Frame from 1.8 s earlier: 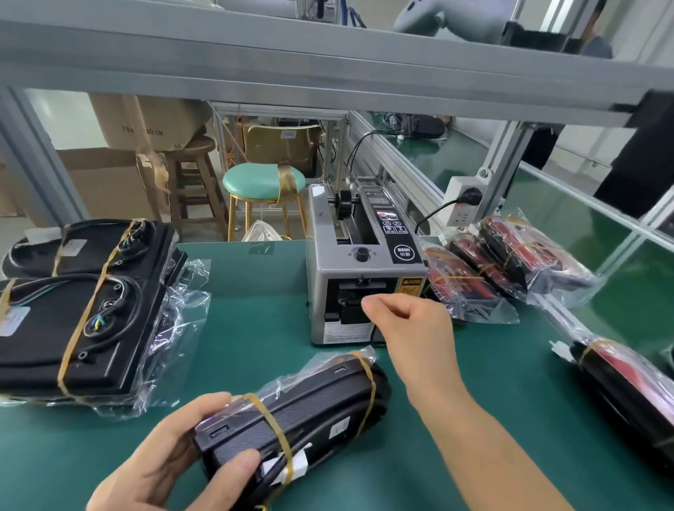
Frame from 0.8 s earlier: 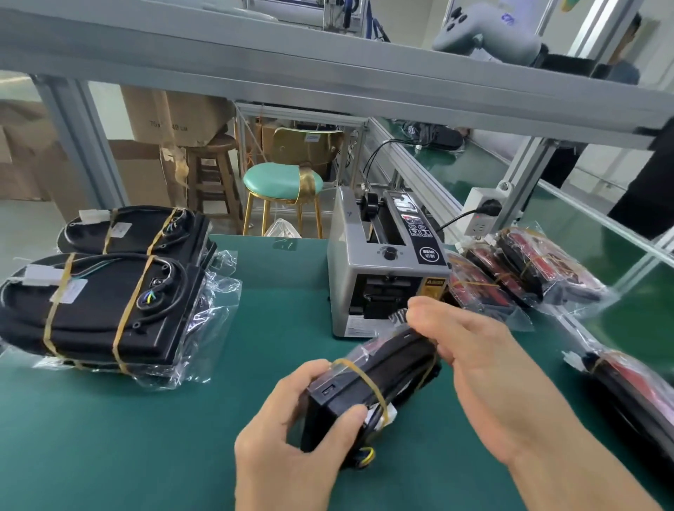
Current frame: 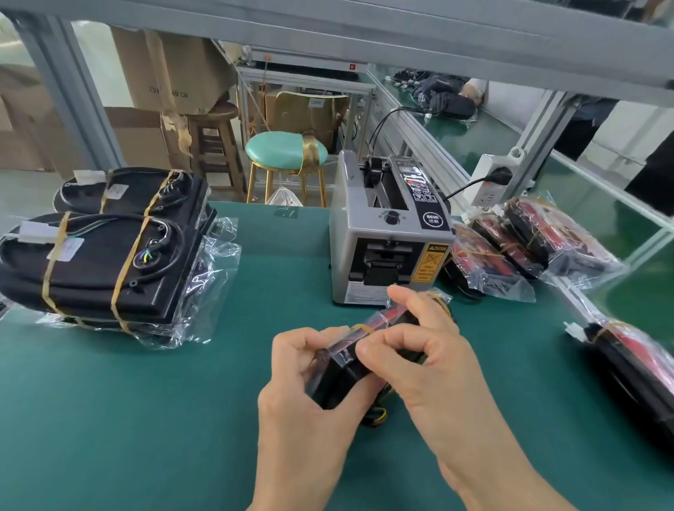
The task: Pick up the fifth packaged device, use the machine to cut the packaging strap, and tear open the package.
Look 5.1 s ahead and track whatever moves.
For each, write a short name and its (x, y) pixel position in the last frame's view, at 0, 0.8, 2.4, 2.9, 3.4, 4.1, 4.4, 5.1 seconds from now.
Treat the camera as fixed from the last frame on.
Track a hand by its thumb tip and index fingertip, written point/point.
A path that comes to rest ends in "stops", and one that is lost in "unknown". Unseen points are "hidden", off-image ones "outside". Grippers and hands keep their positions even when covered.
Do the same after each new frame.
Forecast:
bagged red and black tail light with rubber bands: (363, 356) (364, 358) hidden (348, 352) (348, 358) stops
right hand: (352, 347)/(348, 356) (354, 339)/(371, 312) (394, 255)/(395, 257) (395, 262)/(411, 280) (380, 339)/(375, 348) (370, 343)/(370, 353) (371, 342)/(371, 352) (371, 341)/(380, 318)

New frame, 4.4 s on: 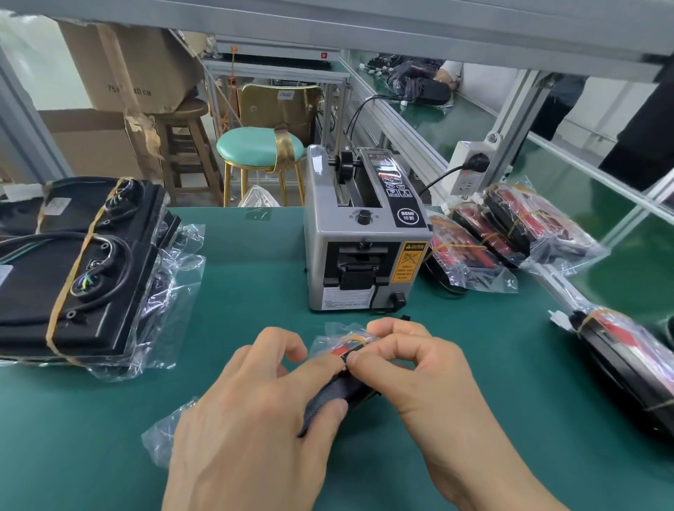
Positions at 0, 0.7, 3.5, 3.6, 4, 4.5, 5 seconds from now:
bagged red and black tail light with rubber bands: (326, 388) (321, 389) (281, 411) (256, 412) (259, 414) (239, 364) (225, 240)
left hand: (350, 426)/(364, 382) (355, 412)/(340, 369) (257, 342)/(247, 300) (263, 353)/(235, 293) (278, 378)/(250, 304) (188, 243)/(214, 284) (226, 303)/(208, 251)
right hand: (344, 361)/(344, 373) (342, 362)/(353, 333) unknown

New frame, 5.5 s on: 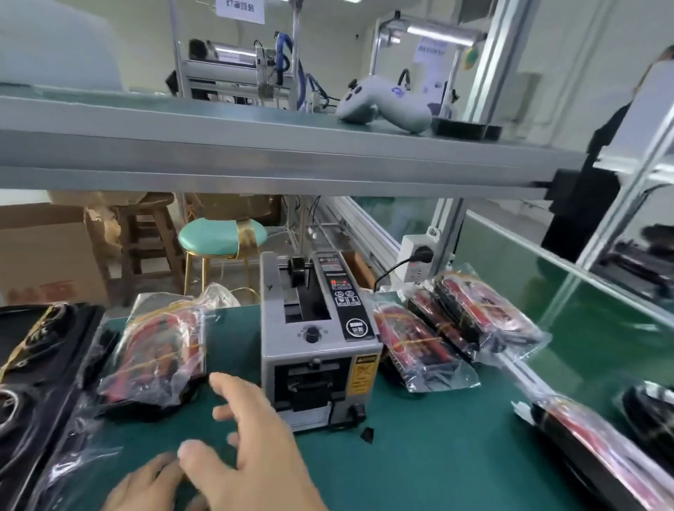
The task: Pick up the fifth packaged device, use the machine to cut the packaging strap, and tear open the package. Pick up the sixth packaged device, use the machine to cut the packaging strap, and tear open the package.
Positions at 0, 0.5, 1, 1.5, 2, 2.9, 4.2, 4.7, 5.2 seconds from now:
bagged red and black tail light with white connector: (488, 314) (488, 314) (495, 312) (502, 470) outside outside hidden hidden outside

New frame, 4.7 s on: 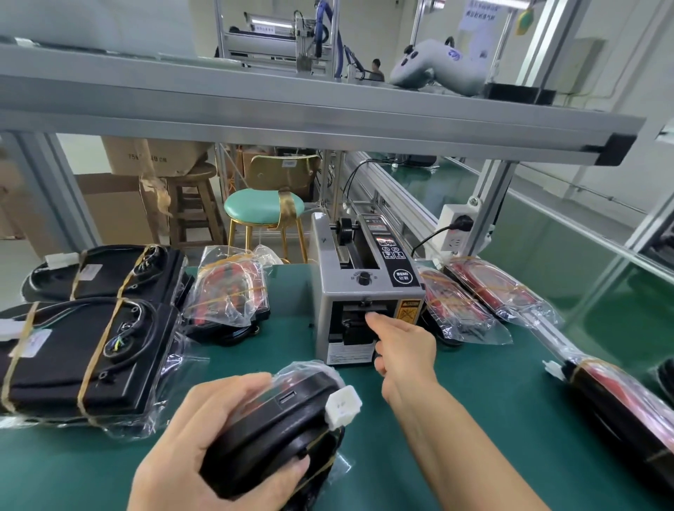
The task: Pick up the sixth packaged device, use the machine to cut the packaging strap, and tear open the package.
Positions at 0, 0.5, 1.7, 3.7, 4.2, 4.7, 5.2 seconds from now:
bagged red and black tail light with white connector: hidden (282, 430) (318, 439) (324, 441) (324, 441) (324, 442) (319, 439)

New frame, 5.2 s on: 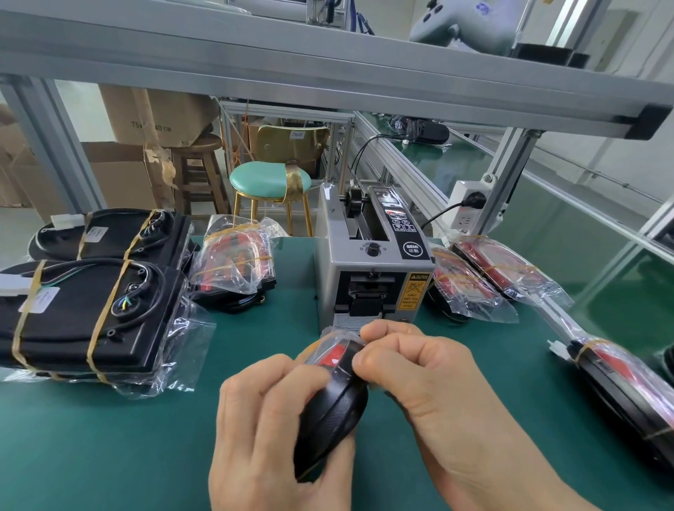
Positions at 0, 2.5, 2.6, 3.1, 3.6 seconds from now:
bagged red and black tail light with white connector: (326, 398) (321, 397) (305, 383) (351, 358) (324, 354)
left hand: (359, 399)/(348, 375) (358, 402)/(346, 373) (348, 384)/(325, 366) (315, 404)/(355, 331) (319, 363)/(306, 296)
right hand: (336, 369)/(357, 394) (347, 354)/(353, 339) (376, 362)/(366, 336) (346, 410)/(344, 300) (335, 399)/(331, 333)

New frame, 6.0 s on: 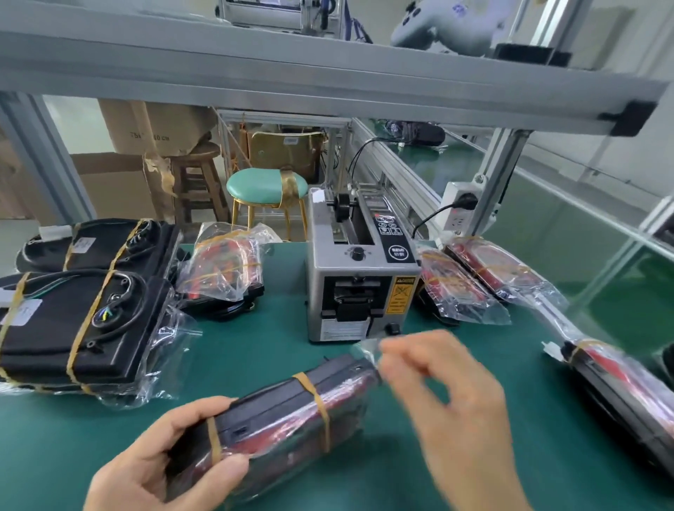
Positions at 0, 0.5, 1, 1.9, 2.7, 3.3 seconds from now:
bagged red and black tail light with white connector: hidden hidden (264, 442) (269, 448) (278, 441) (272, 435)
right hand: (376, 353)/(369, 350) (362, 293)/(369, 297) (367, 294)/(381, 302) (293, 444)/(292, 451) (288, 461)/(291, 460) (289, 417)/(307, 391)

